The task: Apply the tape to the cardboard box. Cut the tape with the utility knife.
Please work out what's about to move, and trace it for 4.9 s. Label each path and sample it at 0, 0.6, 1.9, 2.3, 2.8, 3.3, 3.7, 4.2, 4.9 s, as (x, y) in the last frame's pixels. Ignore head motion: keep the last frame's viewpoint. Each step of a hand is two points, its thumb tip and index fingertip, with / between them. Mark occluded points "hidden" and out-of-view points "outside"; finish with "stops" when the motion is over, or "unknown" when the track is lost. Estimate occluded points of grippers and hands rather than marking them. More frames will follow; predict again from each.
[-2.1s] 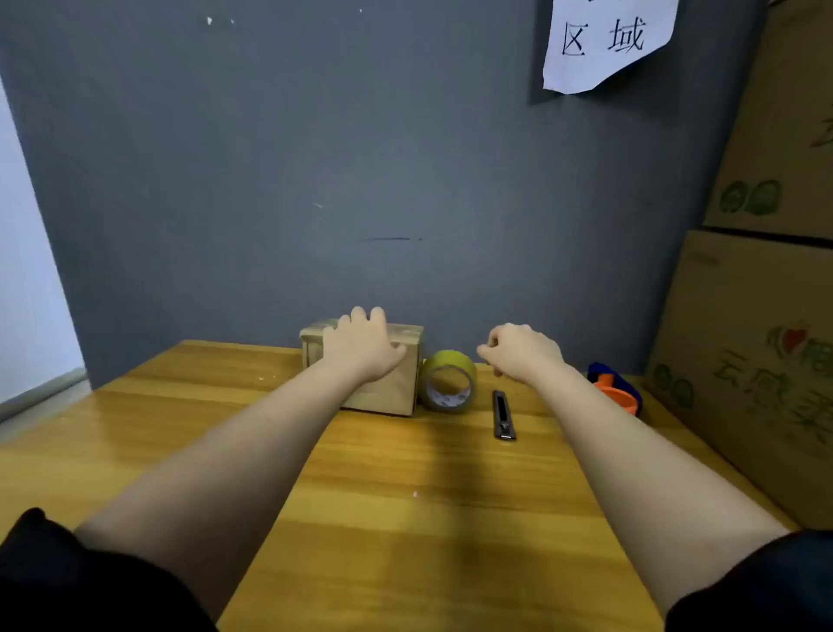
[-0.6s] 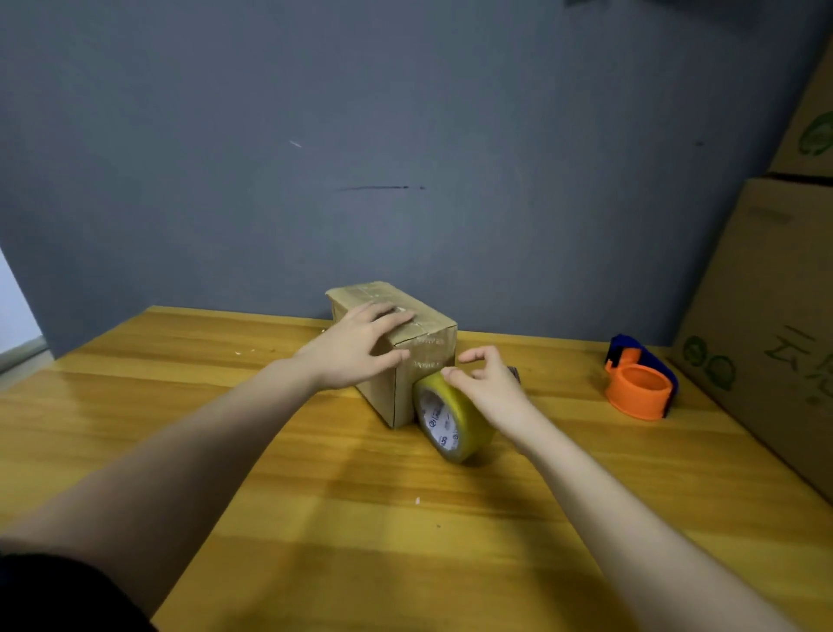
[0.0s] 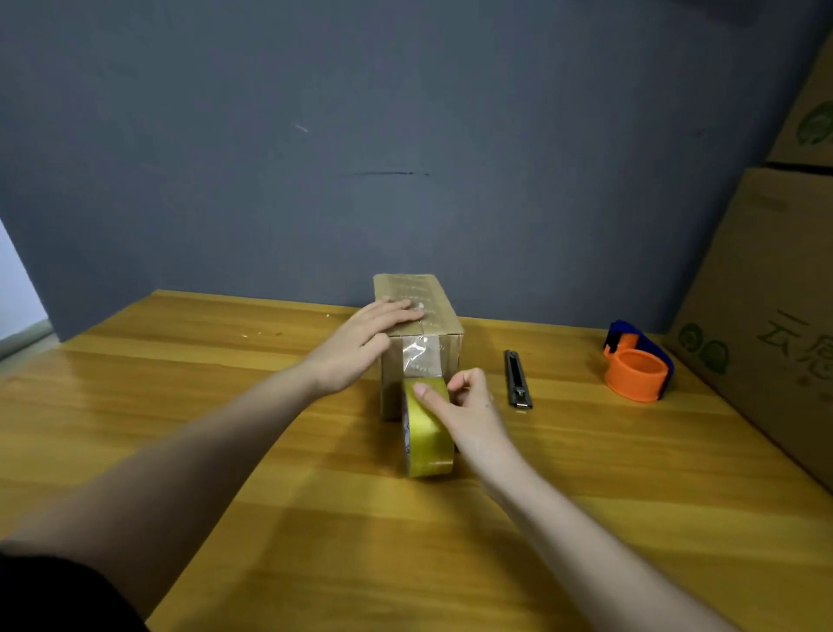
utility knife: (517, 379) (513, 375) (529, 400) (540, 407) (547, 406) (515, 403) (516, 405) (519, 415) (522, 412)
left hand: (386, 333)/(423, 310) (428, 369)/(424, 309) (432, 367)/(424, 297) (534, 364)/(544, 353) (529, 410)/(544, 393) (517, 403)/(543, 399) (520, 411)/(545, 404) (512, 399)/(531, 382) (518, 406)/(537, 395)
right hand: (414, 383)/(448, 388) (499, 356)/(497, 381) (524, 403)/(532, 413) (528, 388)/(540, 393) (544, 437)/(536, 413) (531, 440)/(507, 424) (530, 427)/(517, 432) (524, 432)/(513, 441) (537, 422)/(534, 447)

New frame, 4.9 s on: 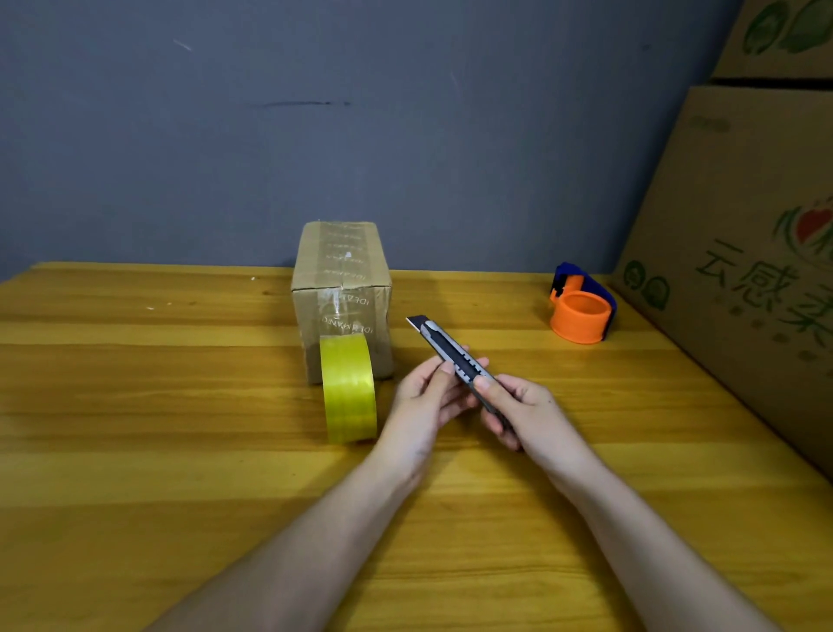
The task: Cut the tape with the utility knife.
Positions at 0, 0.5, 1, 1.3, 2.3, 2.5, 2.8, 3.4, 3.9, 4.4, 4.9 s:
utility knife: (462, 366) (475, 385) (482, 378) (491, 386) (404, 343) (401, 345) (400, 348) (398, 356) (406, 351) (426, 332) (424, 338)
left hand: (454, 361)/(474, 348) (466, 362)/(489, 365) (473, 374)/(492, 373) (483, 377)/(501, 371) (339, 338)/(290, 261) (336, 338)/(300, 257) (341, 344)/(323, 264) (347, 355)/(317, 270) stops
right hand: (474, 376)/(471, 403) (468, 386)/(452, 381) (480, 364)/(477, 401) (480, 367)/(467, 381) (366, 341)/(385, 347) (354, 351)/(382, 346) (354, 352)/(380, 347) (354, 355)/(374, 355) (379, 342)/(389, 356) (417, 346)/(434, 331) (424, 355)/(440, 340)

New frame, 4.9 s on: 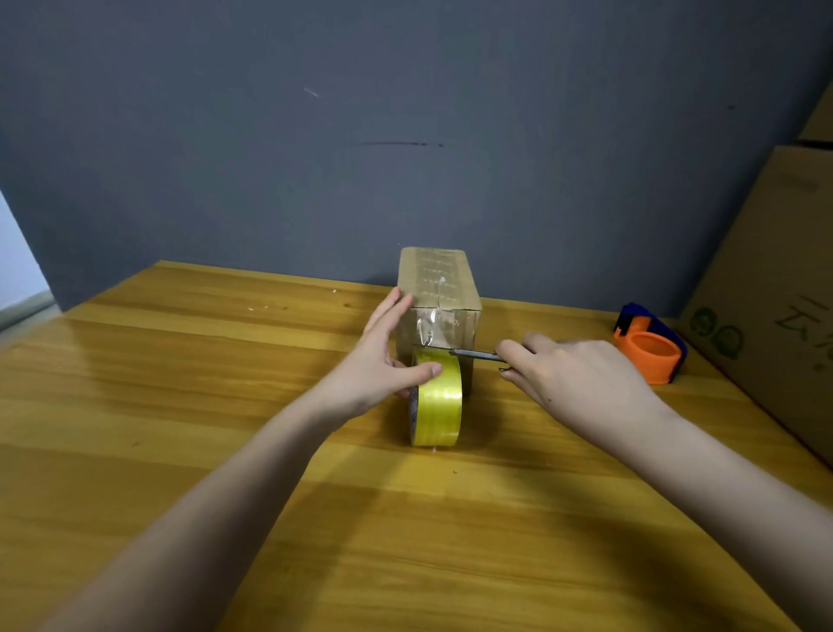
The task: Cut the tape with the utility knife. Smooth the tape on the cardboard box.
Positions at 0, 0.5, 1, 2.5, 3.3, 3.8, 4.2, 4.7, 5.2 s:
yellowish tape roll: (436, 397) (436, 399) (436, 397) (559, 417) (560, 415) (568, 421) stops
utility knife: (512, 360) (521, 359) (539, 364) (660, 447) (652, 450) (656, 459) (660, 466) stops
left hand: (441, 370)/(416, 291) (441, 370)/(416, 290) (440, 367)/(414, 283) (596, 443)/(614, 402) (629, 440)/(614, 404) (514, 336)/(512, 328) (403, 271)/(419, 268) (421, 286)/(444, 283) (431, 296)/(447, 283)
right hand: (510, 376)/(527, 363) (518, 373)/(534, 362) (532, 376)/(544, 364) (649, 446)/(659, 431) (644, 444)/(662, 438) (548, 346)/(538, 353) (472, 317)/(456, 338) (441, 314)/(426, 323) (446, 323)/(434, 342)

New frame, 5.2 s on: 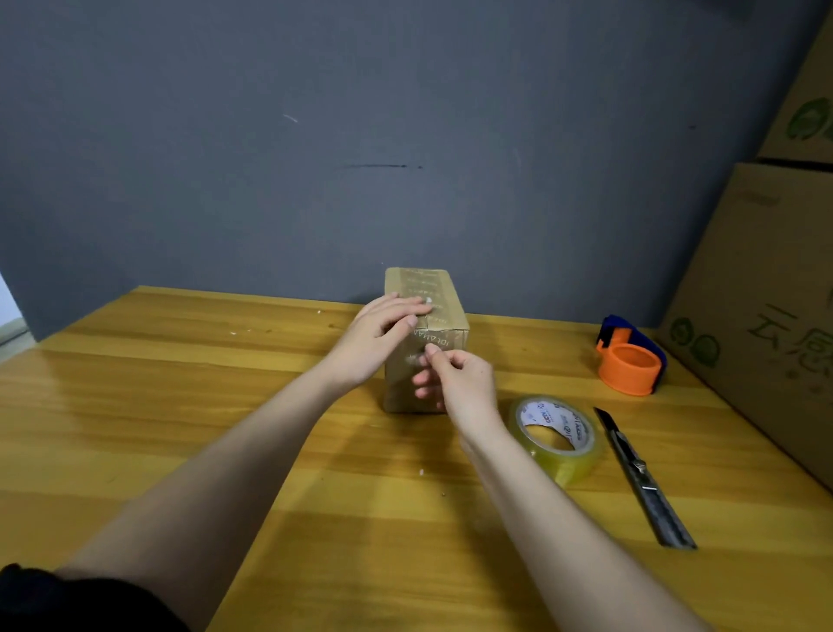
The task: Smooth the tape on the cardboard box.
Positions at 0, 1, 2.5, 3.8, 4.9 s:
left hand: (413, 317)/(429, 303) (422, 349)/(434, 302) (434, 364)/(436, 307) (427, 328)/(435, 305) (417, 331)/(425, 305)
right hand: (429, 343)/(418, 363) (423, 366)/(419, 403) (432, 364)/(441, 306) (434, 331)/(438, 310) (425, 332)/(441, 310)

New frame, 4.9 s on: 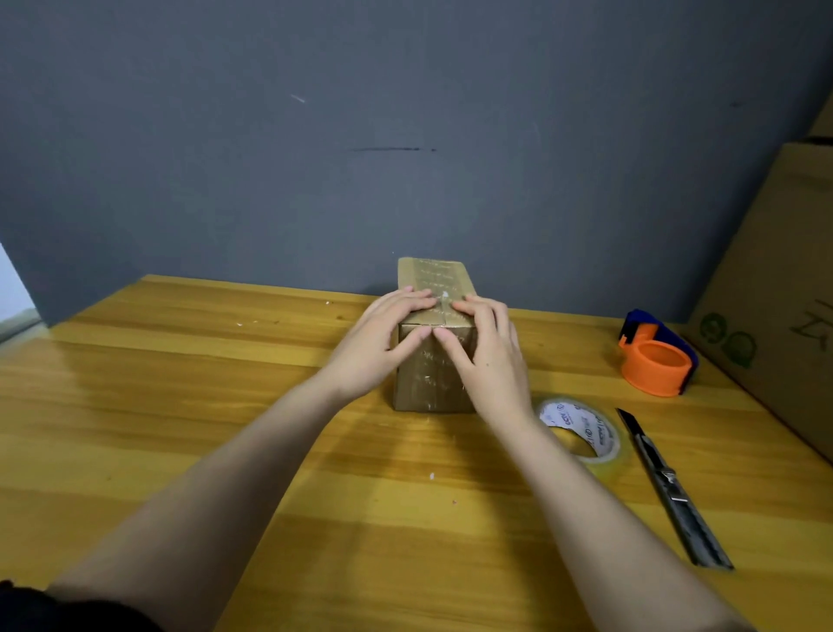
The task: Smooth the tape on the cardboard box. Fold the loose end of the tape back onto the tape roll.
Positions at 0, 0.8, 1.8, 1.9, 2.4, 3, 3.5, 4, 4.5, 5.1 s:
left hand: (429, 326)/(438, 298) (445, 333)/(439, 299) (460, 324)/(437, 306) (457, 322)/(436, 306) (460, 352)/(433, 305) (438, 347)/(440, 301) (432, 370)/(432, 289) (388, 297)/(397, 276) (420, 249)/(428, 271) (604, 388)/(599, 389)
right hand: (438, 328)/(455, 303) (454, 331)/(455, 300) (467, 325)/(456, 299) (466, 323)/(455, 300) (459, 342)/(455, 300) (460, 355)/(456, 301) (462, 378)/(467, 301) (494, 300)/(494, 286) (548, 285)/(540, 300) (618, 350)/(609, 363)

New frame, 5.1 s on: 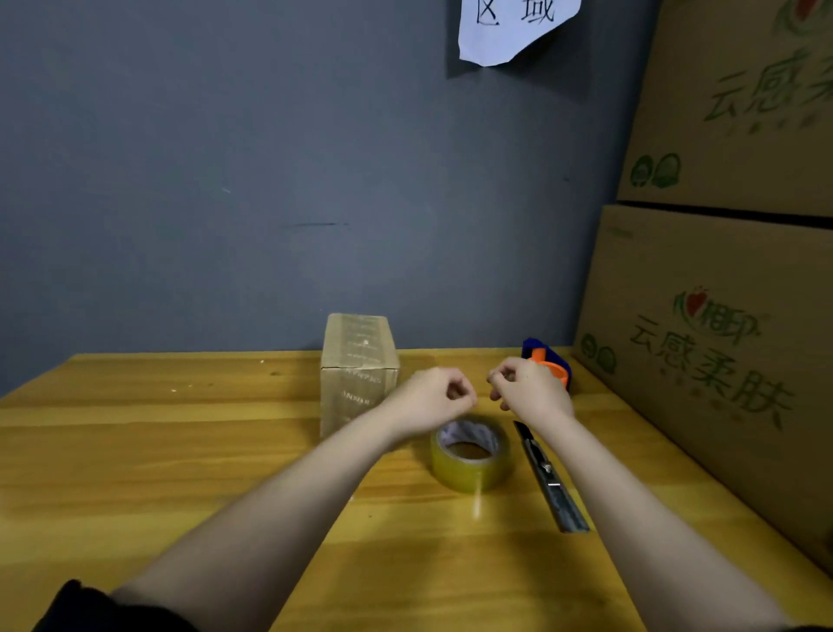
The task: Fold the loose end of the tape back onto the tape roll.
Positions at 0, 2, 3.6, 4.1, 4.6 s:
yellowish tape roll: (469, 453) (438, 445) stops
left hand: (476, 399)/(475, 400) (431, 438)/(447, 438) (434, 445)/(450, 431) unknown
right hand: (491, 369)/(488, 380) (433, 459)/(434, 394) (434, 458)/(437, 393) (436, 459)/(437, 392) (430, 448)/(426, 410)

